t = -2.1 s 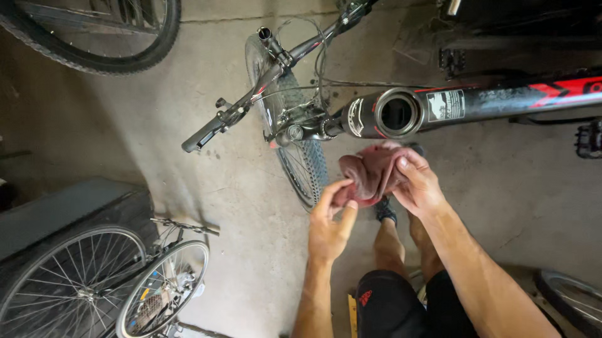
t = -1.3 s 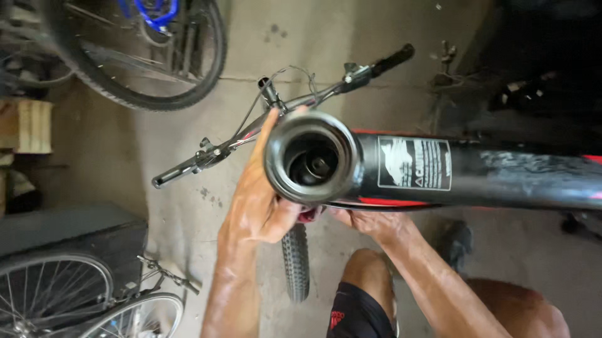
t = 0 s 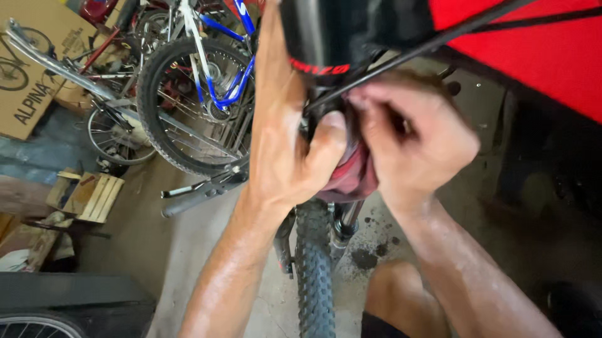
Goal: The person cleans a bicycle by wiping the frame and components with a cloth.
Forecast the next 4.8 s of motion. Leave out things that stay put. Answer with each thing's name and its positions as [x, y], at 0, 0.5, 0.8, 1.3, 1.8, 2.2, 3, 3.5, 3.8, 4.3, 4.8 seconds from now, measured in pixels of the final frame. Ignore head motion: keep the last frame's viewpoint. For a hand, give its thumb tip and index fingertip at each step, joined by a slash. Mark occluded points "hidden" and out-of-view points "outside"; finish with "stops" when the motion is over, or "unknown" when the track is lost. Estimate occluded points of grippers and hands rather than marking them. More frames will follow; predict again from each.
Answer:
red cloth rag: [348, 169] [356, 163] [355, 165] [351, 158] [356, 162] [351, 167] [367, 158] [367, 152] [361, 157] [361, 164] [356, 175]
black bicycle cable: [386, 66] [386, 66] [386, 66] [386, 66] [386, 66] [386, 66] [386, 66] [386, 66] [378, 71] [364, 79] [351, 89]
left hand: [334, 109]/[322, 19] [327, 113]/[330, 45] [342, 104]/[346, 49] [344, 107]/[339, 74] [342, 107]/[333, 70] [349, 107]/[338, 67] [346, 112]/[326, 80] [347, 112]/[305, 81] [356, 110]/[317, 99] [359, 110]/[324, 92] [336, 112]/[324, 85]
right hand: [370, 90]/[368, 85] [359, 90]/[360, 84] [365, 79]/[366, 85] [377, 69]/[388, 62] [369, 62]/[367, 60] [373, 101]/[368, 66] [366, 76]/[351, 60] [365, 70]/[356, 73] [370, 74]/[380, 109] [377, 91]/[371, 80] [361, 104]/[358, 86]

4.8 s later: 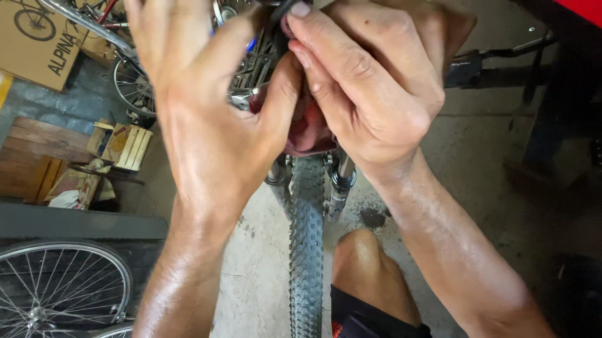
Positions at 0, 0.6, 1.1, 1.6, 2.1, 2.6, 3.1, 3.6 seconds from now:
red cloth rag: [309, 124] [328, 126] [316, 118] [321, 108] [323, 126] [317, 120] [325, 124] [310, 123]
black bicycle cable: [280, 13] [310, 50] [306, 38] [291, 30] hidden hidden hidden hidden
left hand: [290, 49]/[274, 15] [284, 73]/[280, 67] [266, 39]/[255, 20] [264, 31]/[263, 31] [261, 31]/[264, 36] [263, 29]/[241, 44] unknown
right hand: [304, 36]/[300, 12] [303, 7]/[343, 27] [321, 30]/[310, 21] [339, 56]/[301, 29] [309, 61]/[314, 28] [327, 60]/[318, 59] [310, 52]/[348, 69] [302, 49]/[326, 54]

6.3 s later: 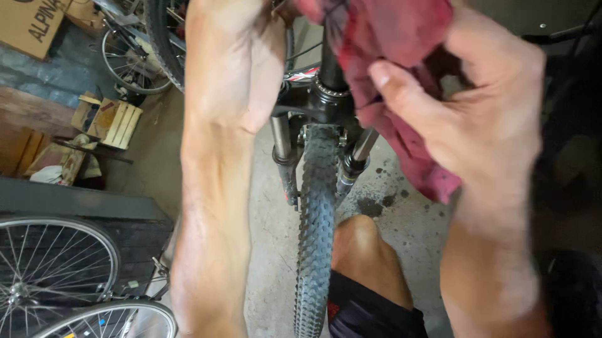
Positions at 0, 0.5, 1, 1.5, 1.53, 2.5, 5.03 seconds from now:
red cloth rag: [395, 56] [524, 96] [407, 48] outside outside hidden hidden
black bicycle cable: hidden hidden outside outside outside [458, 19] [431, 44]
right hand: [371, 60]/[384, 60] [574, 38]/[539, 33] outside outside outside unknown

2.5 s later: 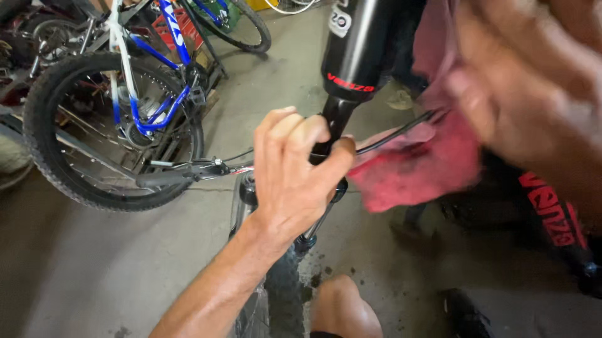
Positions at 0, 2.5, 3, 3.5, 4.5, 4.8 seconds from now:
red cloth rag: hidden hidden hidden [466, 156] [505, 158] [472, 144]
black bicycle cable: [390, 137] [382, 149] [374, 151] [390, 126] [395, 121] [391, 113]
left hand: [329, 132]/[341, 144] [306, 143]/[331, 166] [304, 144]/[336, 162] [306, 132]/[334, 147] [300, 147]/[327, 151] [312, 143]/[330, 143]

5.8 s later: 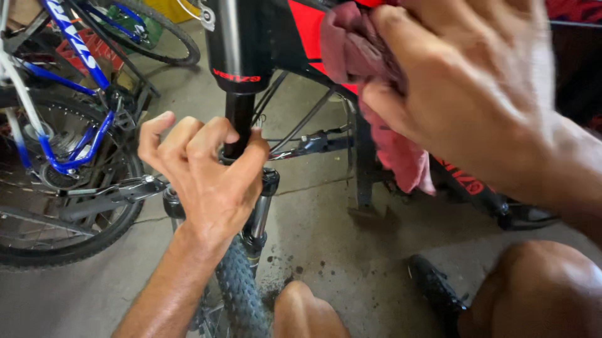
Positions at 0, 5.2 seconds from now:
red cloth rag: [372, 84] [471, 165]
left hand: [239, 121]/[260, 142] [246, 132]/[228, 135]
right hand: [379, 80]/[394, 30] [469, 170]/[469, 160]

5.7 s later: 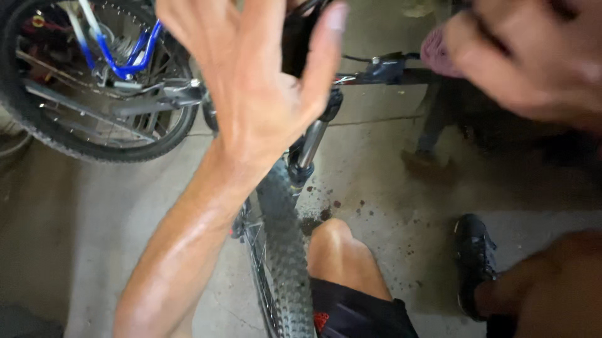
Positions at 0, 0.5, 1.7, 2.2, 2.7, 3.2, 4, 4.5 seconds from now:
red cloth rag: [479, 89] [356, 65] [346, 80] [345, 81] [345, 88] [338, 93] [340, 91] [343, 95]
headset ball bearing ring: hidden [276, 72] [304, 46] [298, 52] [302, 40] [300, 33] [306, 30] [309, 34]

